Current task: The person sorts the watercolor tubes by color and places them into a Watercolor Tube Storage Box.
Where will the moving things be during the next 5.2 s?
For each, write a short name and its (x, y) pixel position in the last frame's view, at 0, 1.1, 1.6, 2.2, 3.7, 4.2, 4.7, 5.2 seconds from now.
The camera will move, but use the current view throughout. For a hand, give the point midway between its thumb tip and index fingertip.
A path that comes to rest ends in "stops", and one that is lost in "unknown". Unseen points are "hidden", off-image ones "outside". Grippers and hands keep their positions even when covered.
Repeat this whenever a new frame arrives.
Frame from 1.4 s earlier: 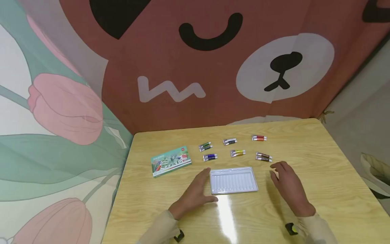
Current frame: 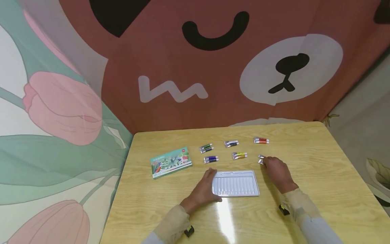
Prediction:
dark brown paint tube: (263, 163) (230, 177) (217, 181) (215, 184) stops
right hand: (266, 165) (231, 180) (219, 184) (216, 184) (217, 189) (217, 188) (239, 167) (268, 155)

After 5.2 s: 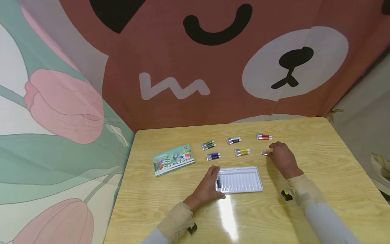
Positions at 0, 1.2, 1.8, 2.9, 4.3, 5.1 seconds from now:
reddish brown paint tube: (266, 154) (267, 154) (266, 154) (248, 159) (222, 182) (221, 183)
right hand: (271, 151) (270, 156) (268, 156) (249, 162) (222, 183) (223, 186)

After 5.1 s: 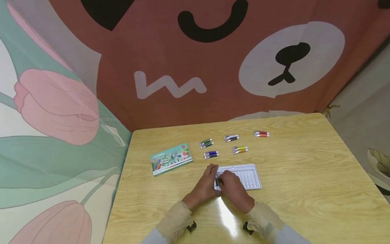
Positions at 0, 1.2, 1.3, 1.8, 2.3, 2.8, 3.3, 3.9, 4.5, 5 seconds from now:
ochre paint tube: (241, 151) (241, 151) (241, 151) (241, 151) (238, 152) (238, 154) (238, 154) (238, 155) (229, 170) (225, 178)
right hand: (221, 184) (227, 171) (230, 165) (245, 152) (244, 152) (243, 153) (242, 155) (242, 157) (229, 172) (226, 181)

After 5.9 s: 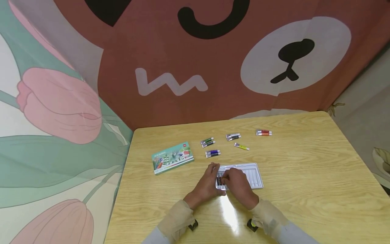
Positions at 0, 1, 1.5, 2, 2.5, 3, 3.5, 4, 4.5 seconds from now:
right hand: (224, 180) (225, 182) (226, 182) (227, 182) (227, 181) (227, 175) (238, 147) (242, 147) (242, 148)

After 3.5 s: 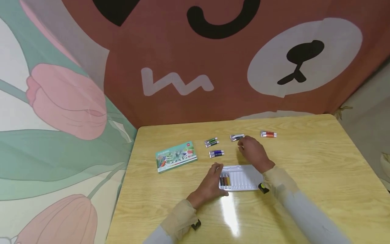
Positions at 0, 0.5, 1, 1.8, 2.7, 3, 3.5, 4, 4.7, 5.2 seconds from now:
lemon yellow paint tube: (244, 147) (243, 146) (243, 147) (242, 153) (232, 177) (231, 178) stops
right hand: (242, 148) (246, 148) (246, 149) (243, 156) (234, 180) (232, 180) (233, 183) stops

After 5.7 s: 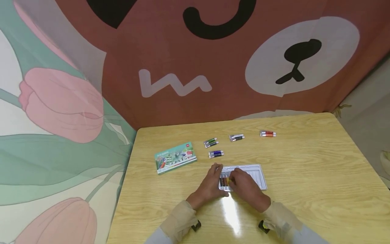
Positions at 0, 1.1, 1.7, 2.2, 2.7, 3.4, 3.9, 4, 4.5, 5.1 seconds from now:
blue paint tube: (216, 156) (216, 156) (213, 159) (213, 160) (214, 159) (231, 163) (233, 176) (233, 176) (233, 179) (234, 180)
right hand: (232, 183) (219, 157) (216, 159) (217, 162) (217, 161) (233, 166) (237, 178) (237, 179) (235, 180) (237, 183)

